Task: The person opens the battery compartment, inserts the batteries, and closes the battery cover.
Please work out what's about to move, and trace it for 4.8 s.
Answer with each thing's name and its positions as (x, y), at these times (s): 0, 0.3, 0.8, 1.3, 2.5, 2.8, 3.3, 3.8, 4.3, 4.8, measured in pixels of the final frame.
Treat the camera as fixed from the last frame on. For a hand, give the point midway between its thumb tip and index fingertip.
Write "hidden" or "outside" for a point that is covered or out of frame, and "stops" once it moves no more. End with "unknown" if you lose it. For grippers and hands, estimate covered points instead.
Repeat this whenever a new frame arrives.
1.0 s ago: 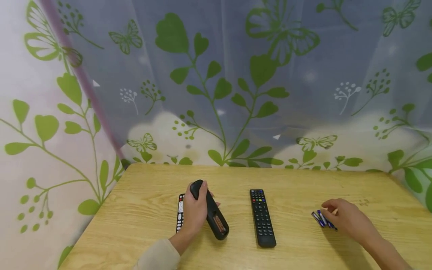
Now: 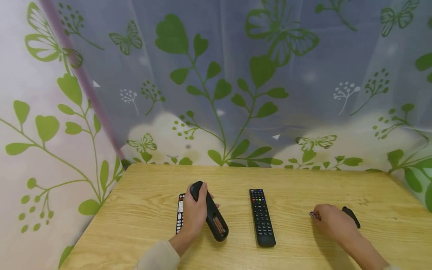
blue and silver battery: (315, 216) (314, 216) (317, 215) (290, 214) (223, 229) (223, 230) (222, 230) (220, 227) stops
right hand: (308, 216) (307, 217) (307, 215) (281, 211) (220, 225) (221, 228) (221, 228) (220, 223) (225, 221) (223, 219)

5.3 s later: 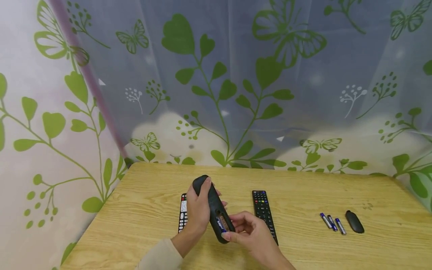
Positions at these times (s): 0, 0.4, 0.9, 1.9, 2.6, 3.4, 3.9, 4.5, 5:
right hand: (226, 220) (225, 220) (225, 218) (225, 221) (224, 218) (246, 213) (305, 191) (316, 208) (317, 214)

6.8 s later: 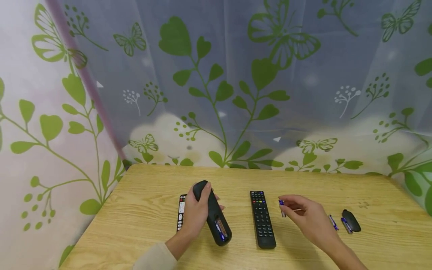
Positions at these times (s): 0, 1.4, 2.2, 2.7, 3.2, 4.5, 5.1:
blue and silver battery: (283, 208) (226, 228) (225, 232) (225, 232) (224, 229) (223, 224) (224, 224)
right hand: (275, 199) (221, 216) (220, 222) (219, 222) (217, 220) (217, 226) (220, 225)

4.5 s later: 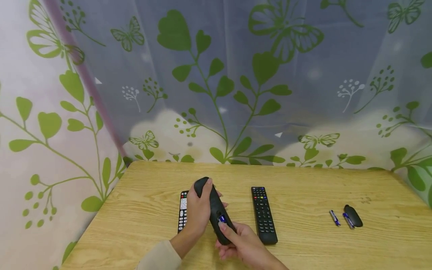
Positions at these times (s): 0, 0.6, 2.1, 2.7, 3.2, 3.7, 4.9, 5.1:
blue and silver battery: (224, 221) (225, 221) (222, 226) (222, 228) (221, 229) (222, 228) hidden hidden
black battery cover: (353, 216) (353, 216) (352, 216) (351, 216) (349, 215) (348, 215) (225, 225) (225, 225)
right hand: (219, 223) (221, 221) (341, 202) (337, 207) unknown

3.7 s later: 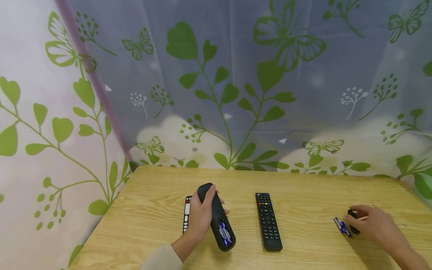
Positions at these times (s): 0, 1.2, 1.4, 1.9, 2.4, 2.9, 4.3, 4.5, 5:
black battery cover: (354, 222) (230, 229) (230, 229) (233, 228) stops
right hand: (338, 208) (224, 219) (224, 220) (227, 220) (226, 221) (227, 219) (231, 212) (231, 212) (227, 222)

